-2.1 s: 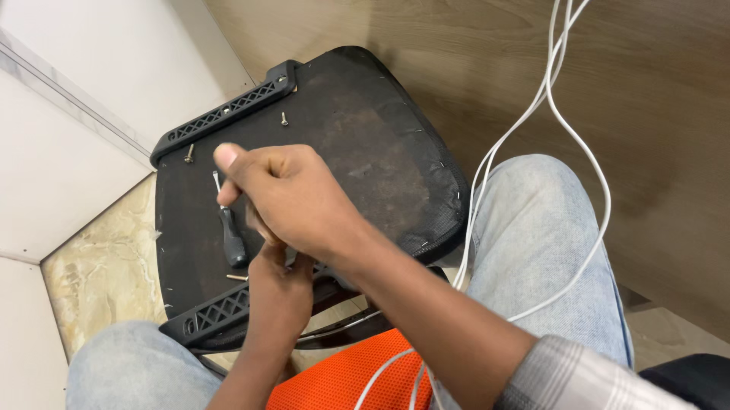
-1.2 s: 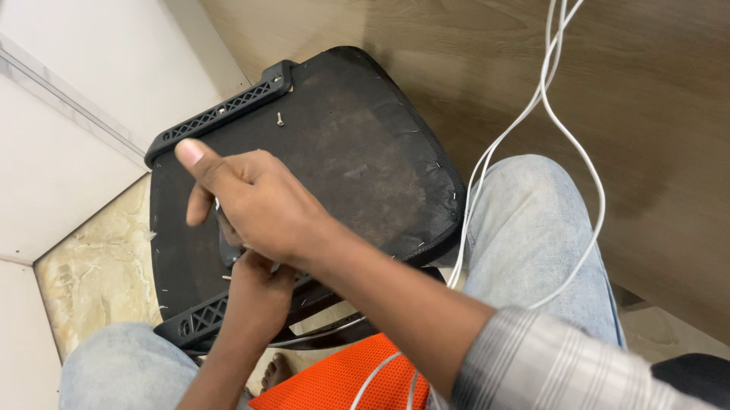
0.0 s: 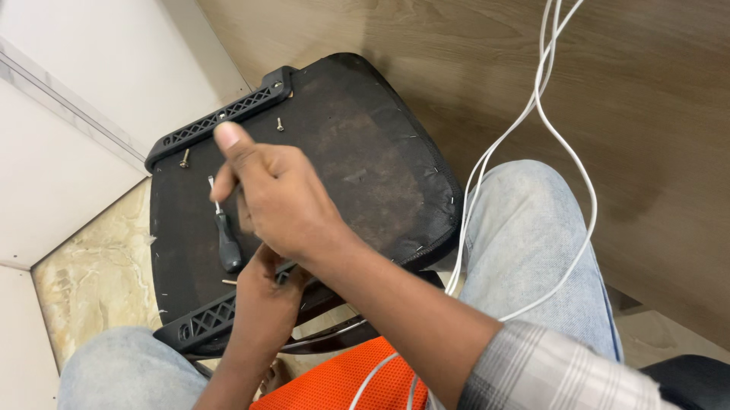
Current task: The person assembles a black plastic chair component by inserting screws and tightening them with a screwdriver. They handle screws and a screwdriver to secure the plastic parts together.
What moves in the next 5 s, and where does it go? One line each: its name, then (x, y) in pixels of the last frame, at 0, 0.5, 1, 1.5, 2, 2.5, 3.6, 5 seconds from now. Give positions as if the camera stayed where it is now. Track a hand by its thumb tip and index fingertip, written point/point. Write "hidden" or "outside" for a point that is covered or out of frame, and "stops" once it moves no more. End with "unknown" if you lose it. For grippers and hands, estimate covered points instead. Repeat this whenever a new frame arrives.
left hand: (309, 265)/(302, 242) (305, 274)/(307, 270) (323, 291)/(300, 256) (306, 261)/(306, 265) (297, 281)/(293, 274) (317, 266)/(309, 257) (323, 295)/(299, 239) (314, 275)/(312, 263)
right hand: (226, 127)/(226, 202) (303, 287)/(279, 278) (322, 261)/(330, 242) (333, 295)/(304, 280) (260, 262)/(275, 245) (319, 271)/(299, 266) (302, 263)/(287, 244) (277, 282)/(275, 264)

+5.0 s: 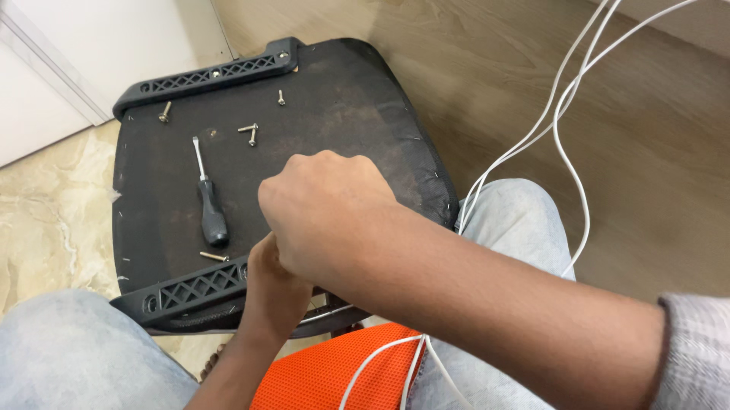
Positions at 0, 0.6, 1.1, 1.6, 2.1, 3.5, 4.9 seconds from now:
left hand: (317, 255)/(318, 241) (332, 265)/(329, 260) (323, 244)/(333, 248) (323, 246)/(315, 232) (343, 261)/(329, 230) (317, 251)/(315, 243) (336, 256)/(314, 219)
right hand: (308, 253)/(306, 235) (321, 275)/(315, 260) (331, 248)/(316, 221) (326, 247)/(311, 225) (322, 265)/(305, 244) (315, 265)/(294, 232) (328, 279)/(324, 268)

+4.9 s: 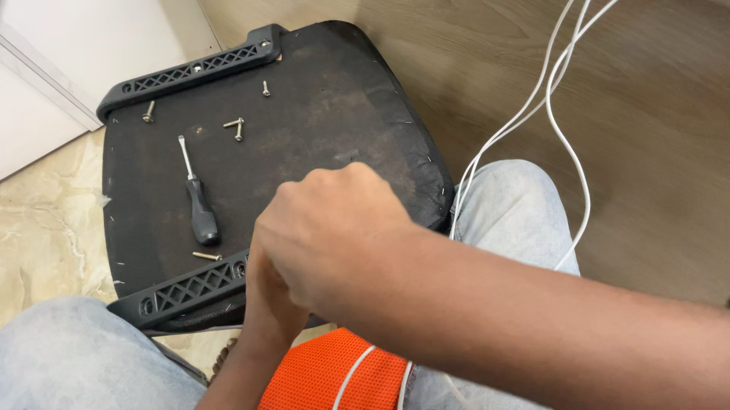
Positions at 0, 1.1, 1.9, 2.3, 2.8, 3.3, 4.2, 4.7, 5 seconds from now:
left hand: (330, 256)/(306, 220) (355, 269)/(344, 240) (337, 255)/(331, 236) (326, 251)/(332, 255) (316, 256)/(270, 194) (318, 240)/(317, 220) (312, 267)/(294, 227) (333, 238)/(319, 206) (306, 269)/(287, 233)
right hand: (318, 280)/(314, 269) (315, 262)/(310, 254) (326, 269)/(310, 256) (297, 250)/(310, 229) (323, 255)/(309, 225) (316, 233)/(312, 217) (323, 215)/(337, 202) (333, 226)/(328, 217) (334, 211)/(338, 217)

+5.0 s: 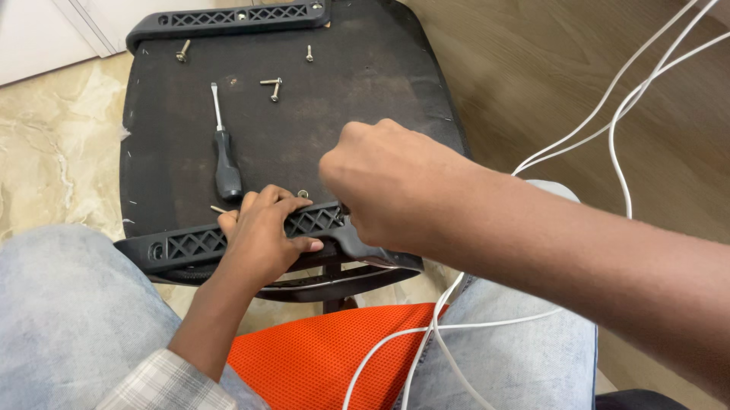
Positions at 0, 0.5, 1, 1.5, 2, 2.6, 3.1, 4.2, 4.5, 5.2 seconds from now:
red and black screwdriver: (344, 210) hidden hidden hidden (342, 203) hidden hidden hidden (361, 179) (376, 170)
left hand: (322, 250)/(306, 210) (357, 233)/(349, 183) (350, 238)/(332, 182) (355, 239)/(350, 191) (340, 216)/(345, 203) (336, 252)/(333, 206) (339, 224)/(348, 226) (319, 241)/(324, 231) (328, 243)/(312, 186) (202, 214)/(196, 196)
right hand: (380, 198)/(382, 204) (364, 205)/(380, 201) (377, 213)/(375, 206) (349, 217)/(348, 199) (352, 223)/(326, 187) (359, 231)/(345, 193) (333, 237)/(311, 196) (293, 197)/(325, 201) (341, 196)/(378, 193) (401, 189)/(397, 157)

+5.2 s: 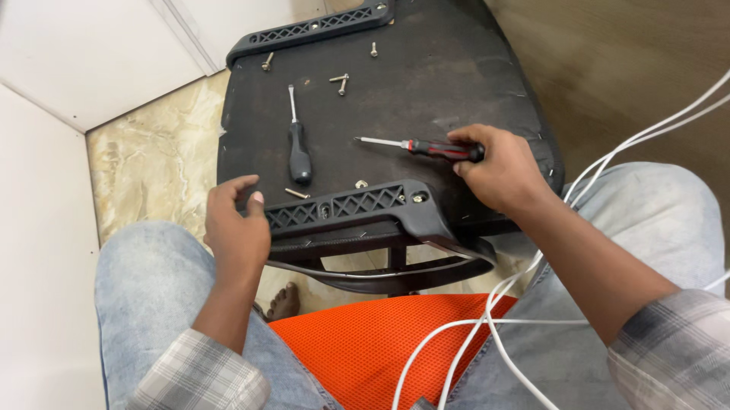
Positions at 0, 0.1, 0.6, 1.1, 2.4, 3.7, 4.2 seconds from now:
long silver screw: (297, 194) (297, 194) (300, 185) (269, 184) (222, 171) (327, 202) (320, 209)
small metal washer: (362, 184) (362, 184) (362, 180) hidden (331, 215) hidden hidden
left hand: (259, 196)/(254, 179) (266, 202)/(267, 185) (291, 193)/(286, 187) (255, 195)/(253, 194) (229, 186)/(229, 188) (334, 226)/(319, 202) (332, 239)/(322, 208)
right hand: (455, 167)/(451, 133) (461, 170)/(450, 141) (367, 177)/(371, 163) (359, 187)/(366, 187) (333, 212)/(333, 213) (337, 194)/(340, 183) (329, 213)/(326, 202)

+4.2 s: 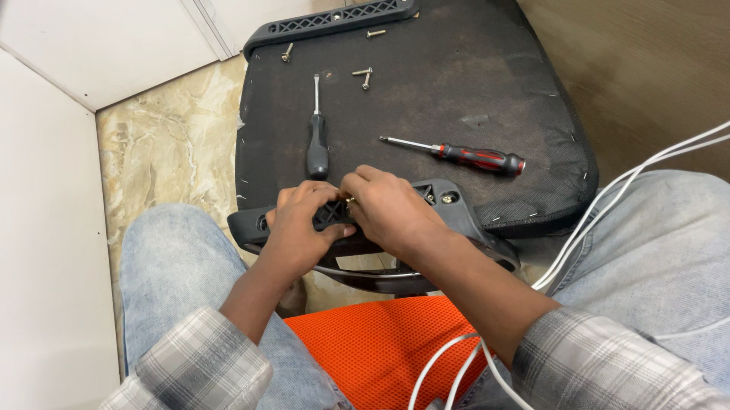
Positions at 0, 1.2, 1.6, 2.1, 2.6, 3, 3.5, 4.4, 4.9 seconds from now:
red and black screwdriver: (456, 154) (456, 154) (456, 154) (456, 154) (456, 154) (456, 154) (456, 154) (456, 154) (443, 160)
left hand: (351, 233)/(342, 201) (336, 222)/(339, 208) (348, 235)/(342, 204) (339, 220)/(340, 202) (336, 215)/(332, 198) (326, 211)/(332, 200) (326, 210)/(331, 200) (325, 212)/(329, 197) (353, 215)/(342, 213)
right hand: (350, 207)/(348, 196) (351, 225)/(328, 201) (354, 232)/(346, 213) (337, 220)/(347, 202) (347, 219)/(349, 216) (333, 230)/(352, 208) (340, 214)/(349, 214) (345, 227)/(346, 219) (437, 171)/(451, 147)

